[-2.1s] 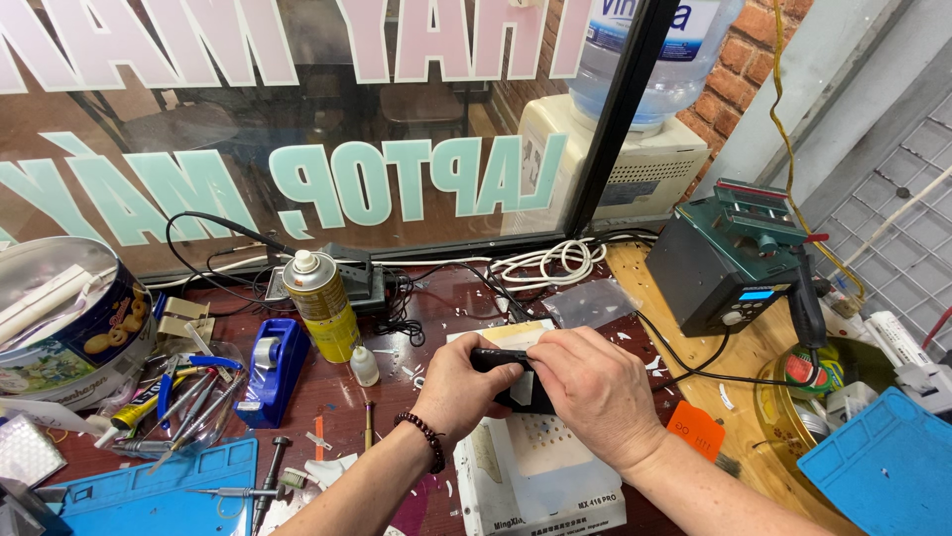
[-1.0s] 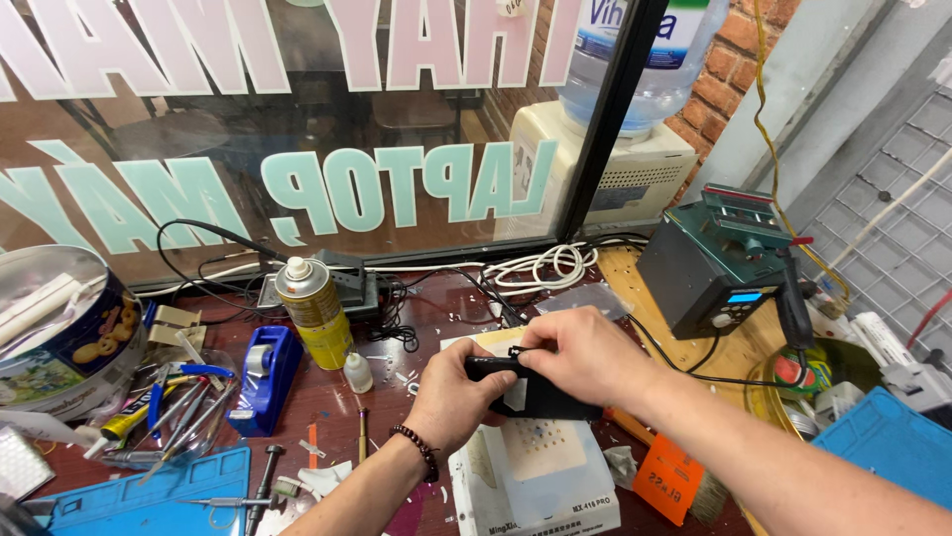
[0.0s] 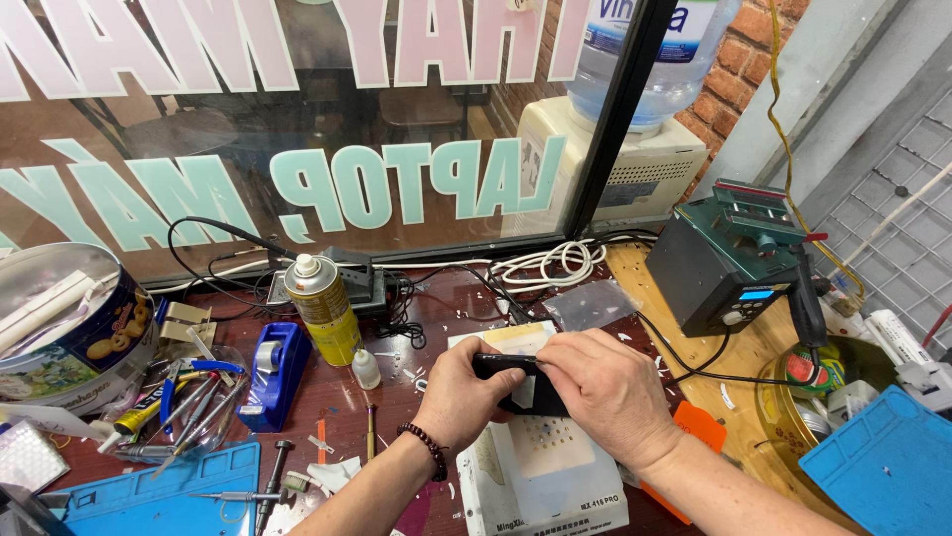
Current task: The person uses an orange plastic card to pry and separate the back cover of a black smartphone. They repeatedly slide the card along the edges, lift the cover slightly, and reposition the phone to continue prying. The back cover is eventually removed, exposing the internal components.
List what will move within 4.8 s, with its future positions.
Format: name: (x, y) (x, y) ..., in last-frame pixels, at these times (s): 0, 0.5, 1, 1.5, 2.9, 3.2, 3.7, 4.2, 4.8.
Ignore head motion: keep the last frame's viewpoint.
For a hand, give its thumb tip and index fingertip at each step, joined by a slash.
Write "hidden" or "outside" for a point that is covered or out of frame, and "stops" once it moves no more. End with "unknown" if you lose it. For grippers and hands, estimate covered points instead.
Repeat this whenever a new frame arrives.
orange plastic card: (689, 444) (689, 444) (689, 444) (689, 444) (722, 378) (725, 357) (683, 353) (668, 343) (671, 334)
right hand: (550, 369)/(545, 355) (546, 370)/(544, 356) (536, 357)/(541, 354) (535, 362)/(537, 356) (684, 372)/(688, 352) (605, 339)/(604, 320) (591, 340)/(597, 322) (587, 336)/(594, 321) (581, 334)/(589, 322)

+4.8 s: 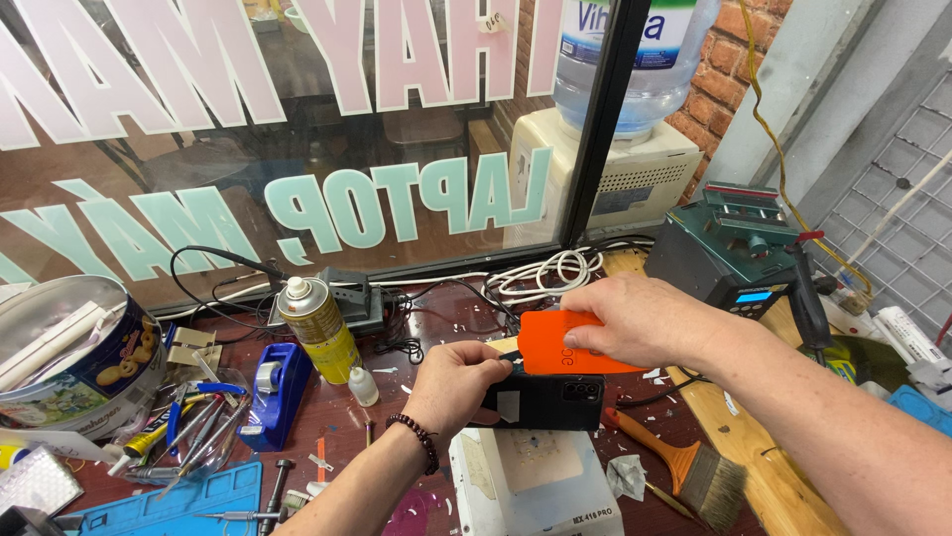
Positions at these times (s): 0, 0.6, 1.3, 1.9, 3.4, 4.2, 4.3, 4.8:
orange plastic card: (583, 344) (582, 346) (579, 360) (585, 361) (576, 367) (560, 351) (557, 346) (552, 345)
razor blade: (510, 359) (509, 360) (501, 346) (499, 347) (497, 341) (482, 333) (480, 332) (470, 336)
left hand: (507, 366)/(511, 372) (506, 365)/(509, 370) (491, 353)/(494, 357) (492, 351)/(491, 358) (485, 346)/(492, 356) (479, 340)/(486, 348) (476, 342)/(483, 350) (462, 350)/(473, 351)
right hand: (568, 343)/(577, 331) (567, 349)/(568, 338) (549, 356)/(551, 340) (549, 344)/(552, 331) (528, 363)/(535, 354) (508, 371)/(509, 352) stops

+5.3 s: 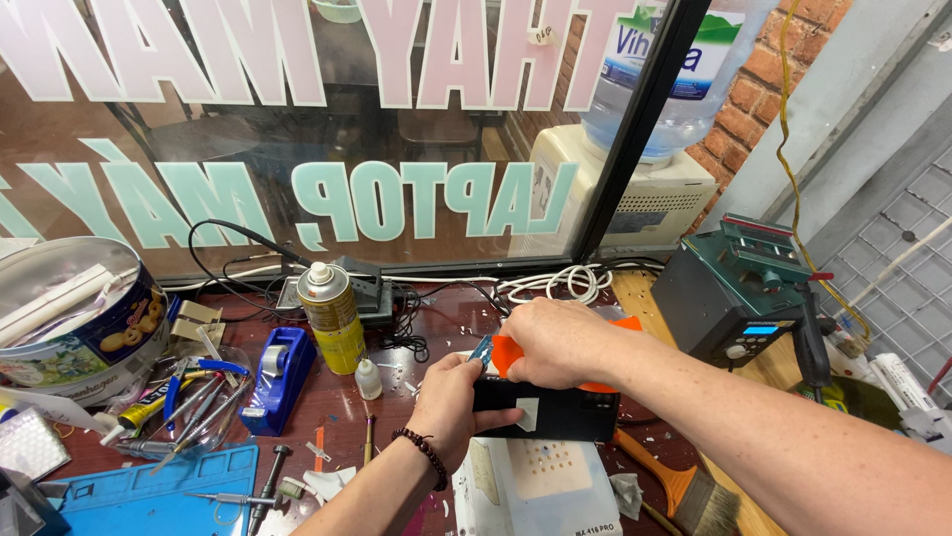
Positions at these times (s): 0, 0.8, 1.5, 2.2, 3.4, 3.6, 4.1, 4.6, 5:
orange plastic card: (570, 357) (555, 366) (560, 367) (554, 368) (555, 352) (552, 356) (545, 361) stops
razor blade: (482, 350) (478, 357) (474, 363) (473, 357) (451, 350) (387, 405) (452, 374) (471, 375) (471, 375)
left hand: (477, 362)/(496, 366) (488, 362)/(501, 366) (472, 376)/(487, 376) (470, 367)/(488, 373) (445, 367)/(449, 374) (380, 411)/(379, 421) (439, 373)/(442, 389) (453, 373)/(436, 398) (395, 406)/(335, 395)
right hand: (516, 380)/(517, 360) (503, 382)/(496, 363) (503, 379)/(506, 360) (501, 377)/(502, 368) (522, 381)/(505, 355) (529, 381)/(509, 329) (536, 355)/(540, 334) (545, 380)/(550, 363) (542, 377)/(550, 362)

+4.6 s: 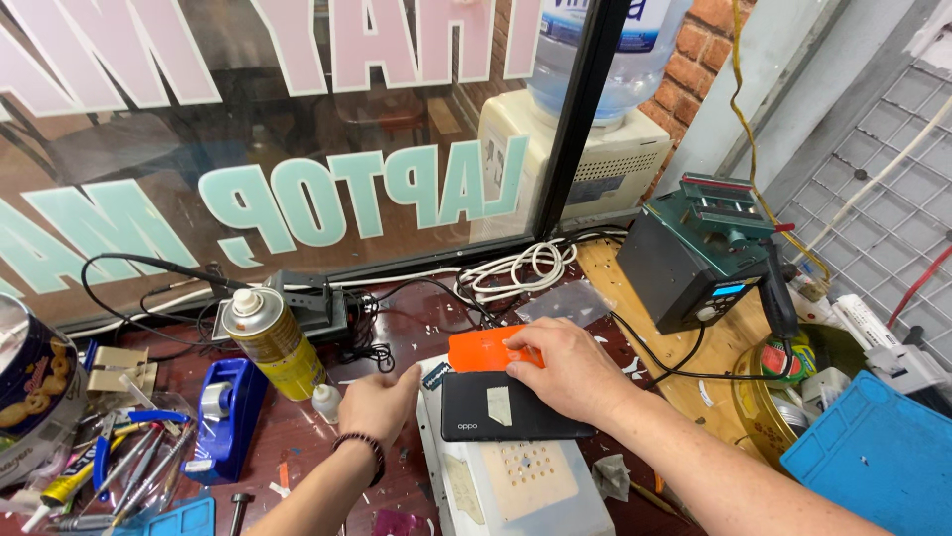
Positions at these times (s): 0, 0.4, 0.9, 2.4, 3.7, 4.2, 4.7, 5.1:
black smartphone: (516, 406) (515, 406) (516, 407) (515, 396) (514, 397) (514, 397) (514, 398) (512, 378)
orange plastic card: (509, 351) (505, 350) (512, 349) (510, 333) (514, 345) (518, 342) (521, 342) (545, 331)
small clear dropper bottle: (327, 402) (329, 404) (324, 395) (520, 331) (304, 404) (300, 425) stops
left hand: (417, 372)/(402, 399) (360, 414)/(293, 412) (336, 389)/(313, 385) (470, 400)/(454, 394) (316, 406)/(293, 391) (308, 442)/(272, 424) (468, 393)/(443, 387) (447, 341)/(456, 346)
right hand: (511, 369)/(515, 349) (508, 366)/(514, 349) (511, 390)/(513, 358) (505, 338)/(511, 324) (486, 322)/(482, 289) (486, 332)/(483, 322) (489, 331)/(489, 325) (509, 306)/(509, 301)

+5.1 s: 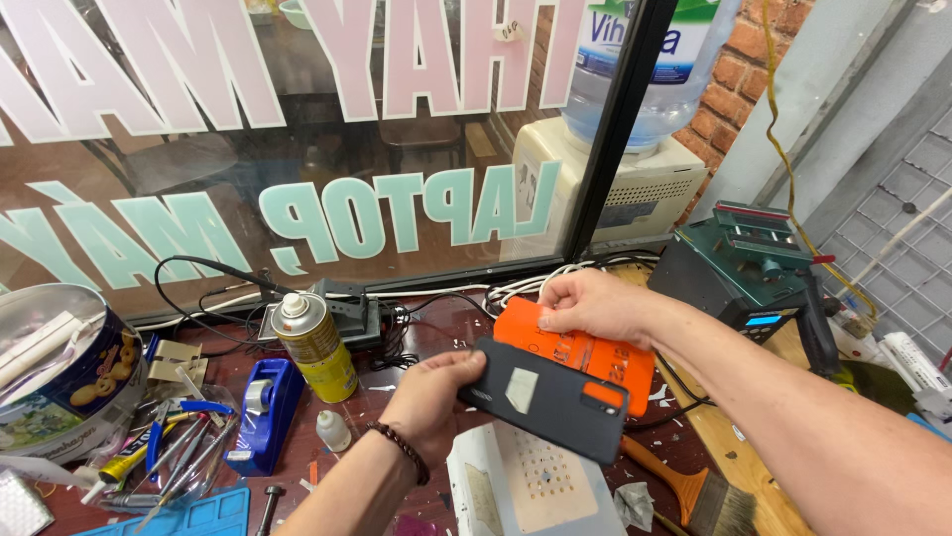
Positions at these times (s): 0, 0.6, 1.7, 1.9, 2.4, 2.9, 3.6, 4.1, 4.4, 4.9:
black smartphone: (541, 399) (550, 455) (544, 476) (525, 484) (525, 495) (529, 485) (536, 438) (540, 436) stops
orange plastic card: (576, 354) (626, 468) (623, 458) (627, 466) (595, 473) (605, 457) (621, 476) (636, 495) (632, 476) (611, 446)
left hand: (479, 358)/(487, 363) (555, 374)/(547, 368) (588, 476)/(541, 396) (565, 463)/(538, 401) (566, 457)/(540, 406) (563, 454)/(537, 399) (556, 458)/(536, 407) (553, 471)/(519, 419) (549, 466)/(519, 425) (551, 467)/(522, 427)
right hand: (541, 327)/(541, 322) (590, 412)/(585, 406) (574, 396)/(567, 395) (569, 404)/(564, 410) (564, 401)/(559, 405) (562, 397)/(556, 398) (568, 420)/(563, 425) (591, 429)/(584, 434) (583, 417)/(578, 422) (560, 395)/(556, 401)

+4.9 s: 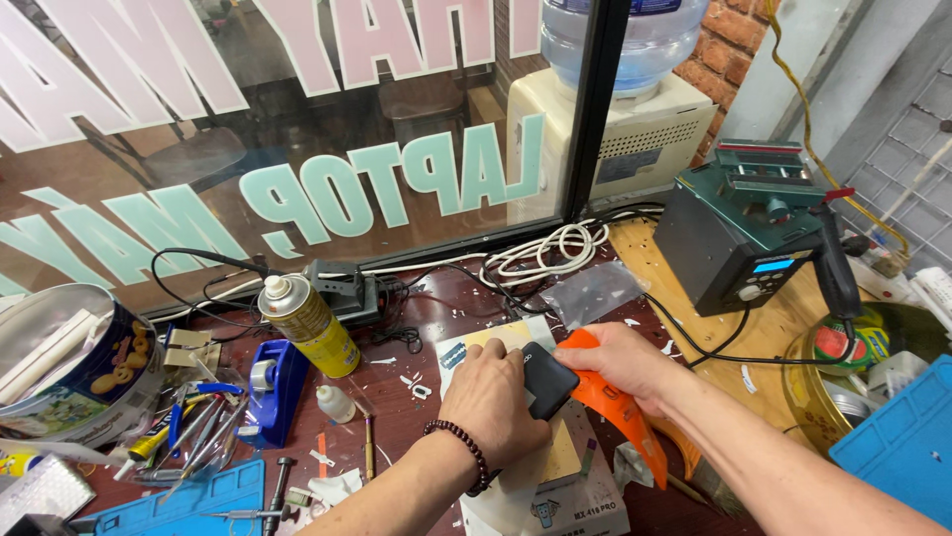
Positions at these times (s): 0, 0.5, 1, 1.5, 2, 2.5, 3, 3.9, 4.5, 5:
black smartphone: (535, 392) (536, 389) (513, 416) (499, 407) (514, 409) (502, 374) (517, 395) (525, 395) stops
orange plastic card: (611, 402) (605, 379) (629, 420) (620, 370) (581, 332) (633, 366) (649, 444) (664, 406) (630, 419) (676, 425)
left hand: (544, 425)/(515, 388) (542, 422)/(514, 384) (466, 417)/(447, 401) (448, 413)/(448, 415) (492, 449)/(503, 440) (455, 379)/(472, 373) (486, 373)/(481, 343) (517, 438)/(493, 373) (515, 441)/(495, 375) (517, 436)/(501, 373)
right hand: (556, 354)/(554, 361) (536, 340)/(540, 345) (569, 352)/(568, 367) (547, 331)/(549, 341) (510, 332)/(518, 323) (557, 314)/(562, 320) (583, 394)/(590, 400) (583, 365)/(592, 371) (578, 355)/(577, 366) (598, 353)/(606, 313)

